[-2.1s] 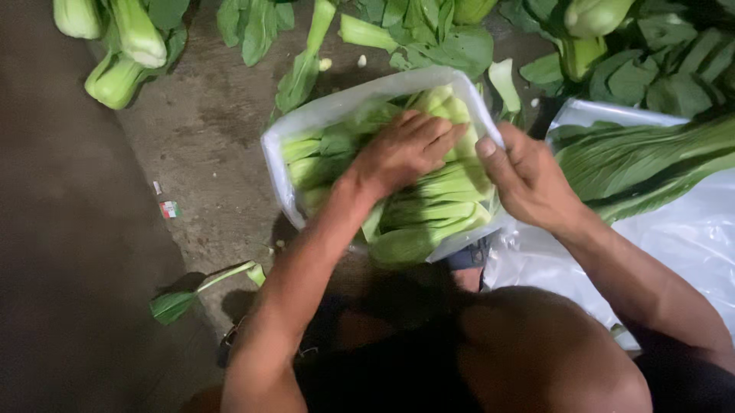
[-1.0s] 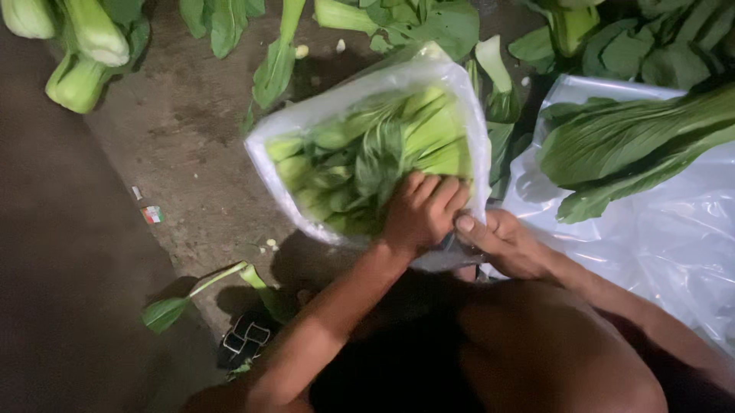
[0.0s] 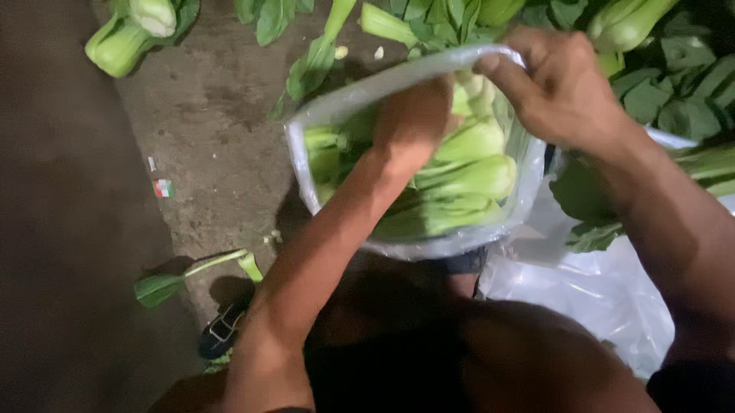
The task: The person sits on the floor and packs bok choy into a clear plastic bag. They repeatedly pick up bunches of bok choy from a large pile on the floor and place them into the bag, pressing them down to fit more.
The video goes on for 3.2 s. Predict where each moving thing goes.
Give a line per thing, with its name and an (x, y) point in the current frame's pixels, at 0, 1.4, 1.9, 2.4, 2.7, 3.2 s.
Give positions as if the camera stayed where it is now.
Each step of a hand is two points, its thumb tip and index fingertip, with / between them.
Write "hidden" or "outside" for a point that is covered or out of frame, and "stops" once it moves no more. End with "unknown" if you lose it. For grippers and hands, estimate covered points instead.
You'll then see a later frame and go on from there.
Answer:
clear plastic bag: (413, 155) (383, 180) (366, 183) (369, 177) stops
bok choy head: hidden hidden hidden (440, 139) (298, 230) (269, 234)
left hand: (459, 112)/(448, 84) (267, 232)/(263, 243) (290, 218)/(252, 209) (462, 161)/(421, 115) (322, 225)/(297, 178) (303, 232)/(273, 194)
right hand: (480, 70)/(486, 74) (524, 120)/(525, 116) (542, 43)/(505, 21) (507, 73)/(486, 72) (410, 20)/outside outside

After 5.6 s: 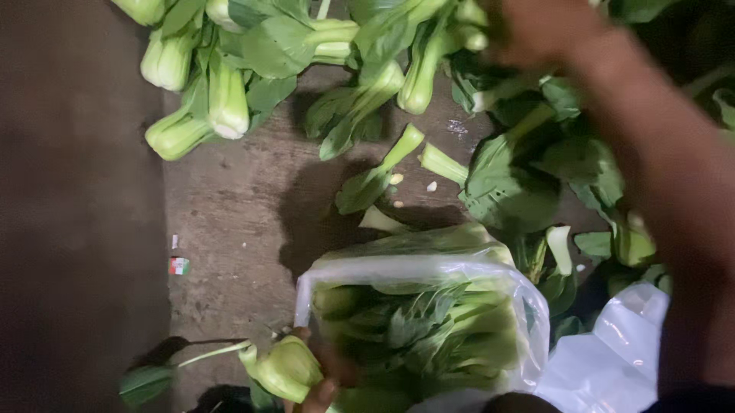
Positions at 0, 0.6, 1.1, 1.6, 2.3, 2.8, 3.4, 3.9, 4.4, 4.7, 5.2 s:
bok choy head: (293, 369) (288, 371) (290, 367) (287, 363) (292, 375) (297, 381) (288, 396) (330, 286) (300, 294) (313, 290) (296, 353)
bok choy head: (423, 69) (423, 69) (423, 69) (423, 69) (423, 69) (423, 69) (412, 86) (374, 279) (339, 274) (362, 262) (323, 319)
large bok choy head: hidden hidden hidden hidden hidden hidden hidden (412, 63) (448, 49) (478, 286) (326, 336)
loose bok choy leaves: (488, 40) (505, 56) (518, 68) (536, 84) (559, 71) (577, 87) stops
left hand: (328, 379)/(307, 327) (325, 376)/(306, 323) (326, 368)/(307, 316) (324, 376)/(304, 325) (322, 392)/(303, 337) (330, 401)/(309, 339) outside/(306, 351) (416, 312)/(381, 260) (349, 309)/(326, 270) (376, 301)/(341, 258) (364, 350)/(341, 307)

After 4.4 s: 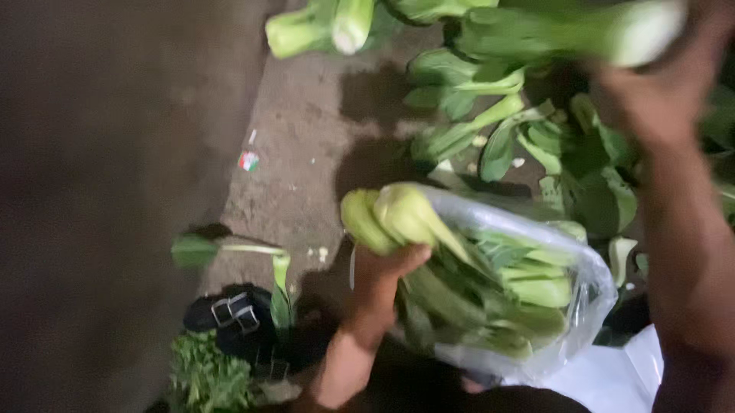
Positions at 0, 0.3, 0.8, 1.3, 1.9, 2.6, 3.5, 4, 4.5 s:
clear plastic bag: (494, 281) (494, 281) (494, 281) (494, 281) (494, 281) (494, 281) (476, 268) (469, 265) (466, 262)
bok choy head: (370, 224) (389, 234) (336, 279) (248, 302) (376, 358) (486, 372) (375, 340) (375, 360) (375, 360)
bok choy head: (411, 218) (441, 215) (375, 257) (268, 284) (425, 310) (544, 357) (387, 297) (373, 309) (373, 309)
large bok choy head: (603, 32) (600, 244) (416, 255) (323, 283) (487, 317) (611, 369) (417, 254) (408, 244) (388, 252)
bok choy head: (457, 6) (457, 6) (457, 6) (458, 41) (573, 323) (671, 396) (404, 222) (398, 212) hidden
left hand: (419, 248)/(402, 210) (452, 248)/(425, 202) (416, 292)/(400, 250) (324, 323)/(317, 288) (474, 329)/(463, 285) outside/(560, 352) (367, 253)/(378, 245) (387, 189)/(393, 172) (406, 191)/(408, 166)
right hand: (609, 62)/(656, 14) (612, 244)/(637, 153) (442, 274)/(443, 194) (463, 48)/(480, 42) (596, 354)/(651, 282) (607, 409)/(680, 333) (443, 307)/(450, 201) (441, 230)/(425, 188) (388, 264)/(390, 214)

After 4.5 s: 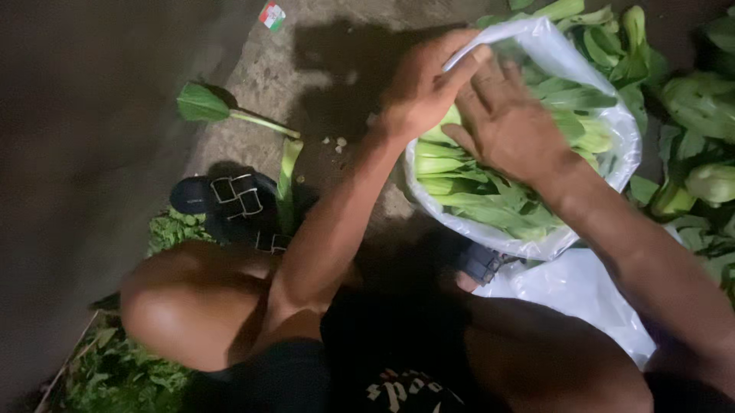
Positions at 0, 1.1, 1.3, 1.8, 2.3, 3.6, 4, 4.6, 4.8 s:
clear plastic bag: (523, 140) (522, 156) (516, 156) (516, 156) (507, 167) (526, 209) stops
bok choy head: hidden hidden hidden hidden hidden (632, 262) (485, 241) (493, 244) (499, 235)
left hand: (478, 61)/(479, 39) (438, 115)/(406, 88) (447, 76)/(451, 64) (470, 66)/(462, 66) (435, 228)/(494, 147) (630, 295)/(673, 239) (479, 229)/(493, 181) (508, 269)/(501, 198) (521, 271)/(522, 194)
right hand: (443, 137)/(458, 82) (457, 162)/(461, 129) (450, 145)/(442, 112) (463, 105)/(465, 65) (564, 196)/(618, 172) (698, 258)/outside unknown

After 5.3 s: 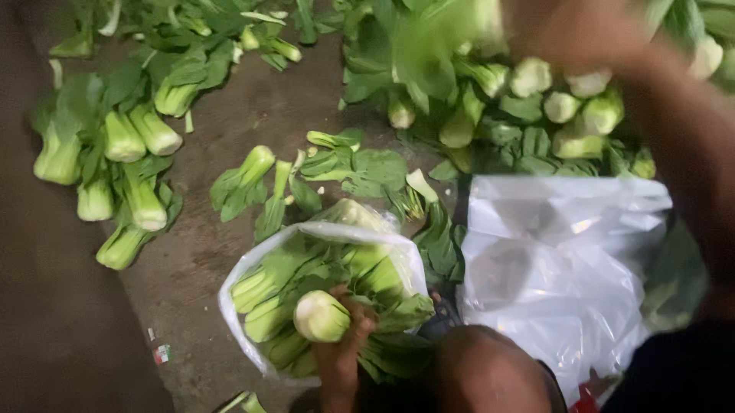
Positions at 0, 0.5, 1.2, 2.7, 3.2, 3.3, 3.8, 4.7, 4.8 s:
bok choy head: (327, 318) (328, 323) (321, 320) (338, 252) (351, 292) (326, 299) (258, 353) (254, 328) (260, 322)
large bok choy head: hidden hidden (694, 54) (387, 233) (380, 266) (351, 273) (273, 327) (279, 285) (292, 278)
large bok choy head: hidden hidden hidden hidden (425, 238) (395, 245) (323, 315) (320, 250) (329, 239)
bok choy head: (401, 109) (401, 109) (401, 109) (401, 109) (401, 109) (401, 109) (392, 142) (368, 229) (371, 212)
left hand: (360, 326)/(342, 290) (365, 322)/(345, 290) (363, 314)/(344, 284) (408, 261)/(379, 230) (431, 295)/(405, 263) (409, 295)/(390, 263) (344, 344)/(331, 322) (347, 281)/(326, 257) (346, 288)/(315, 267)
right hand: (522, 77)/(521, 35) (653, 25)/outside (684, 11)/outside (687, 104)/outside (436, 250)/(440, 195) (410, 273)/(414, 206) (374, 110)/(395, 77) (354, 305)/(360, 173) (347, 263)/(361, 159)

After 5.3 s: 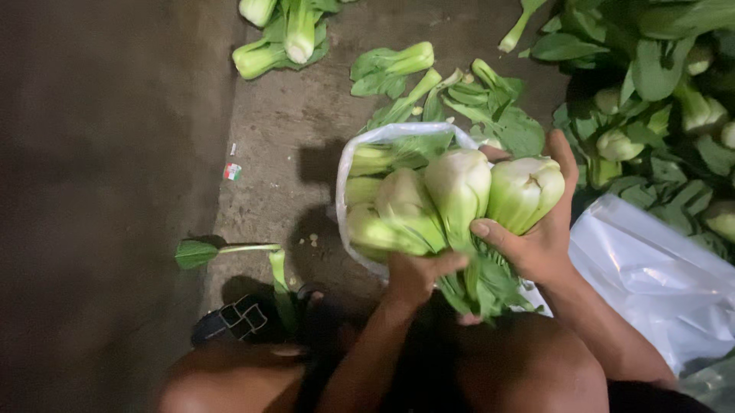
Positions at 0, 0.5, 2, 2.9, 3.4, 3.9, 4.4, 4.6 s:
clear plastic bag: (419, 195) (419, 195) (433, 217) (437, 209) (420, 207) (440, 204) stops
bok choy head: (373, 233) (370, 292) (475, 266) stops
large bok choy head: (410, 210) (380, 258) (478, 241) (491, 245) (490, 237) (490, 230) stops
large bok choy head: (459, 193) (403, 231) (476, 210) hidden hidden (497, 195) stops
bok choy head: (523, 195) (460, 208) (471, 186) (470, 171) (469, 163) (469, 163) (469, 163) hidden
left hand: (462, 256)/(451, 226) (454, 285)/(440, 251) (479, 200)/(472, 178) (508, 208)/(517, 176) (495, 253)/(498, 212) (490, 213)/(478, 179) (486, 225)/(486, 183) (490, 179)/(476, 157)
right hand: (481, 229)/(559, 144) (437, 239)/(493, 150) (499, 170)/(495, 166) (493, 182)/(487, 161) (502, 263)/(494, 281) (509, 156)/(528, 143) (517, 160)/(510, 153) (508, 156)/(501, 148)

